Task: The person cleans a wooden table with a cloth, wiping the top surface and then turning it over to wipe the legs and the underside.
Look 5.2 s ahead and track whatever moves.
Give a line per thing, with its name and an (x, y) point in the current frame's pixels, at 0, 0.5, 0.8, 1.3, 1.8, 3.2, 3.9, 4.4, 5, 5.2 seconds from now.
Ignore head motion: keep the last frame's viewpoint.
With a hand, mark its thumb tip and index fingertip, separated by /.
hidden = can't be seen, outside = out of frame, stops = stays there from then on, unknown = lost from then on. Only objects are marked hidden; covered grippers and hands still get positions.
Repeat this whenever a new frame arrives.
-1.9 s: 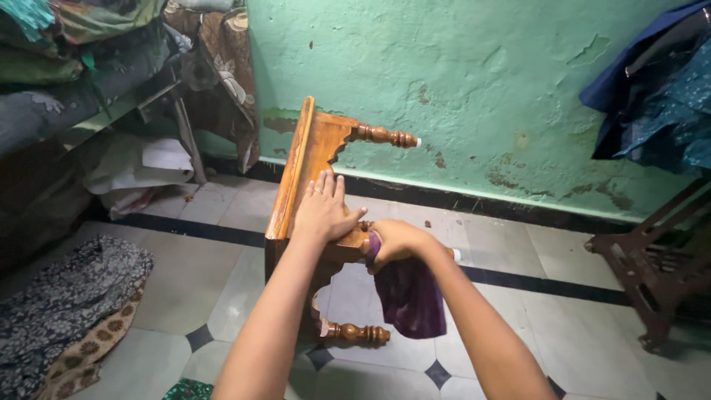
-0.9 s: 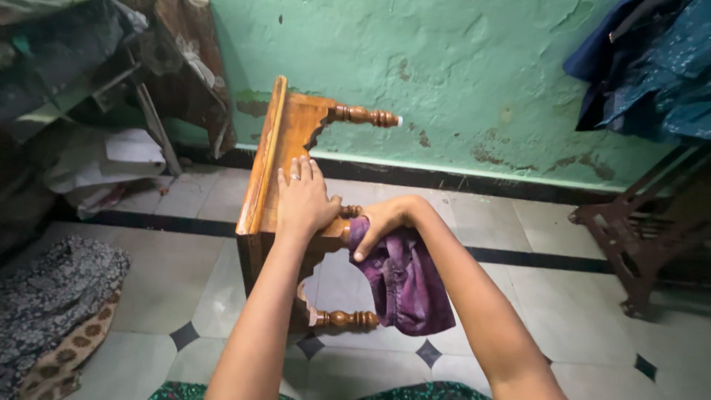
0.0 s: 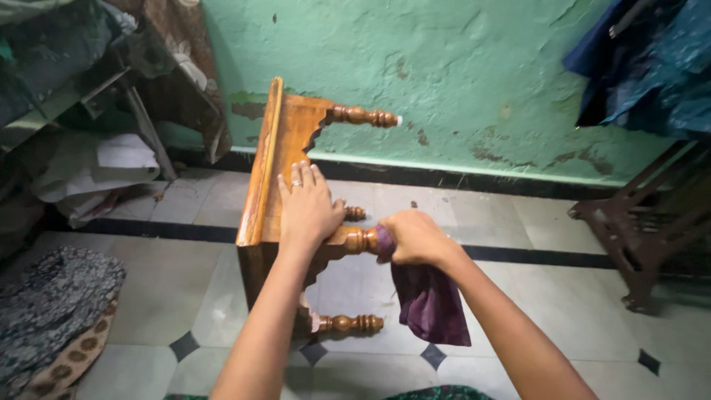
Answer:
purple cloth: (427, 291) (411, 252) (424, 283) (441, 281) (409, 272) (461, 263) (331, 287) (312, 265) (313, 233) (296, 241)
left hand: (341, 200)/(309, 165) (339, 195)/(310, 161) (338, 197)/(309, 164) (337, 196)/(310, 164) (336, 198)/(311, 165) (295, 174)/(275, 161) (274, 196)/(261, 161) (282, 192)/(261, 167) (267, 183)/(252, 163) (260, 184)/(254, 170)
right hand: (385, 261)/(386, 240) (400, 252)/(403, 222) (413, 242)/(409, 223) (412, 244)/(401, 230) (475, 234)/(446, 232) (375, 217)/(371, 206) (289, 205)/(292, 184) (305, 230)/(291, 199) (282, 166)/(290, 129) (292, 170)/(299, 155)

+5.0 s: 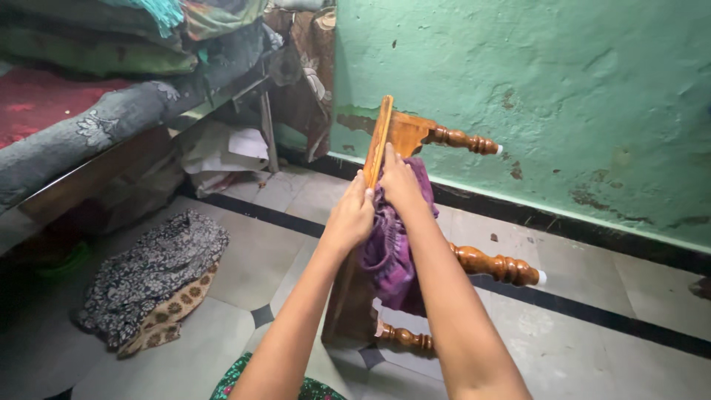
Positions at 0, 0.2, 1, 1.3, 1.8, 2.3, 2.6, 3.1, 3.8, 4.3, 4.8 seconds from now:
small wooden table: (391, 228) (394, 226) (403, 210) (406, 214) (402, 213) (412, 214) (404, 213) (406, 209) (406, 224) (409, 220) (403, 214)
purple cloth: (394, 244) (379, 247) (420, 234) (407, 260) (404, 255) (422, 273) (395, 298) (400, 326) (407, 297) (400, 287) (404, 284)
left hand: (369, 188)/(359, 168) (364, 188)/(359, 175) (386, 187)/(376, 157) (386, 187)/(379, 158) (351, 220)/(357, 199) (360, 264)/(357, 232) (356, 262)/(354, 231) (358, 261)/(356, 229) (408, 209)/(404, 181) (422, 212)/(398, 208) (408, 198)/(396, 208)
right hand: (379, 177)/(393, 145) (389, 181)/(398, 169) (383, 246)/(393, 222) (374, 273)/(385, 248) (373, 264)/(386, 231) (380, 268)/(398, 247) (364, 297)/(374, 287) (364, 350)/(365, 338) (433, 278)/(441, 258) (408, 276)/(415, 266) (396, 286)/(411, 261)

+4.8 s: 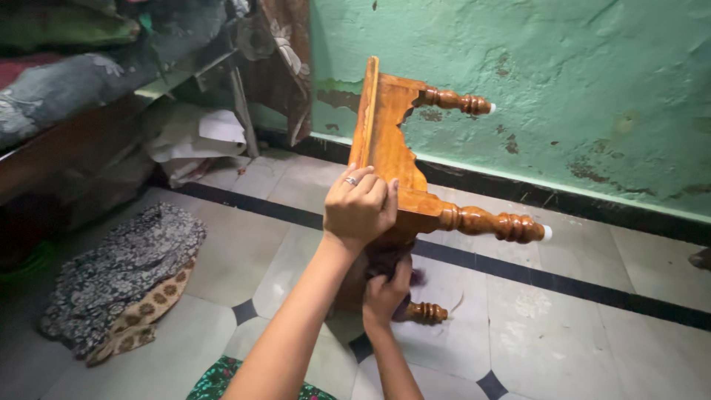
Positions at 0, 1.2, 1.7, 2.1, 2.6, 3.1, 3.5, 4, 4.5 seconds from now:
small wooden table: (389, 198) (396, 191) (396, 192) (394, 193) (399, 194) (401, 188) (398, 196) (393, 199) (376, 200)
purple cloth: (394, 272) (376, 294) (396, 300) (436, 309) (431, 320) (439, 306) (433, 315) (451, 313) (447, 308)
left hand: (394, 179)/(380, 191) (379, 187)/(351, 162) (378, 191)/(362, 168) (374, 192)/(338, 171) (374, 198)/(355, 179) (377, 195)/(361, 182) (376, 200)/(357, 186) (406, 334)/(419, 317) (387, 329)/(387, 307)
right hand: (386, 275)/(402, 247) (371, 292)/(384, 266) (383, 297)/(377, 284) (438, 326)/(428, 308) (387, 318)/(393, 293) (394, 313)/(386, 294) (392, 310)/(392, 289) (422, 317)/(422, 297) (413, 320)/(411, 298)

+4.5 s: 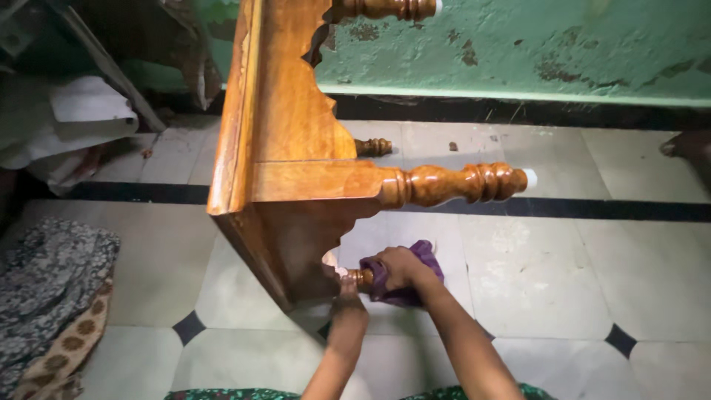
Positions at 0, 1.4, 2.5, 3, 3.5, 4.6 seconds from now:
small wooden table: (309, 167) (305, 171) (311, 172) (297, 165) (295, 184) (221, 193)
purple cloth: (411, 272) (415, 262) (405, 270) (440, 291) (479, 255) (398, 253)
left hand: (353, 308)/(348, 284) (353, 311)/(357, 285) (361, 323)/(356, 287) (534, 250)/(533, 205) (479, 195)/(467, 182) (303, 135)/(288, 110)
right hand: (377, 294)/(371, 269) (402, 234)/(407, 245) (359, 262)/(361, 261) (456, 256)/(446, 243) (542, 244)/(503, 225) (422, 227)/(403, 227)

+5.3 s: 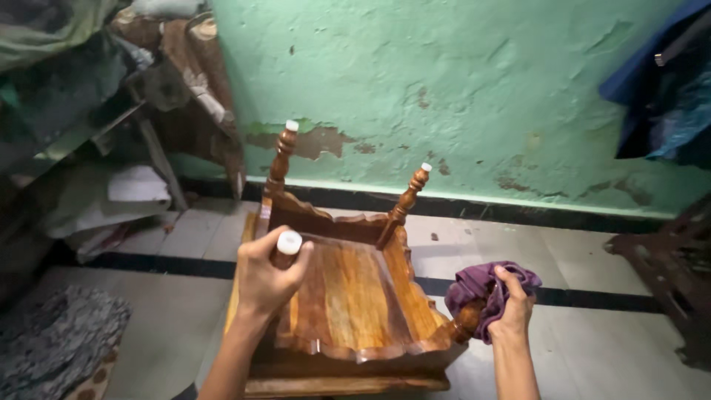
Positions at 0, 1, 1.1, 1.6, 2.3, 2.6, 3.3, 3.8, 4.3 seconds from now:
small wooden table: (342, 294) (374, 320) stops
purple cloth: (487, 293) (505, 344) (506, 346) (473, 298) (370, 289) (378, 278) (367, 290) (428, 286) (436, 309)
left hand: (309, 241)/(289, 252) (315, 338)/(311, 343) (316, 343)/(312, 351) (304, 332)/(293, 308) (331, 300)/(318, 267) (326, 321)/(319, 281) stops
right hand: (502, 270)/(507, 270) (512, 317)/(513, 319) (518, 315)/(516, 319) (410, 275)/(426, 257) (324, 305)/(323, 274) (334, 285)/(334, 266) (320, 281)/(321, 265) (404, 277)/(412, 266) (403, 303)/(429, 289)

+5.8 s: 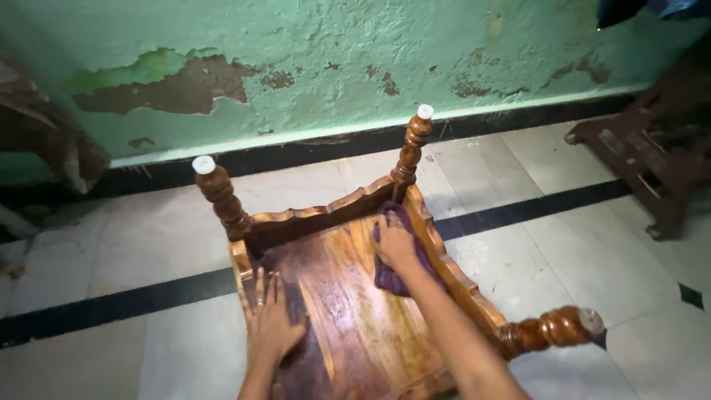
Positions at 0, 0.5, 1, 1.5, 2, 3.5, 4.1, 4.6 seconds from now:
purple cloth: (400, 253) (411, 292) (391, 208) (363, 215) (292, 222) (368, 214) (364, 210) (351, 211)
right hand: (372, 236)/(383, 216) (390, 277)/(398, 251) (375, 191)/(375, 168) (354, 190)/(353, 174) (279, 224)/(256, 202) (380, 186)/(371, 182) (326, 223)/(324, 192) (352, 196)/(346, 184)

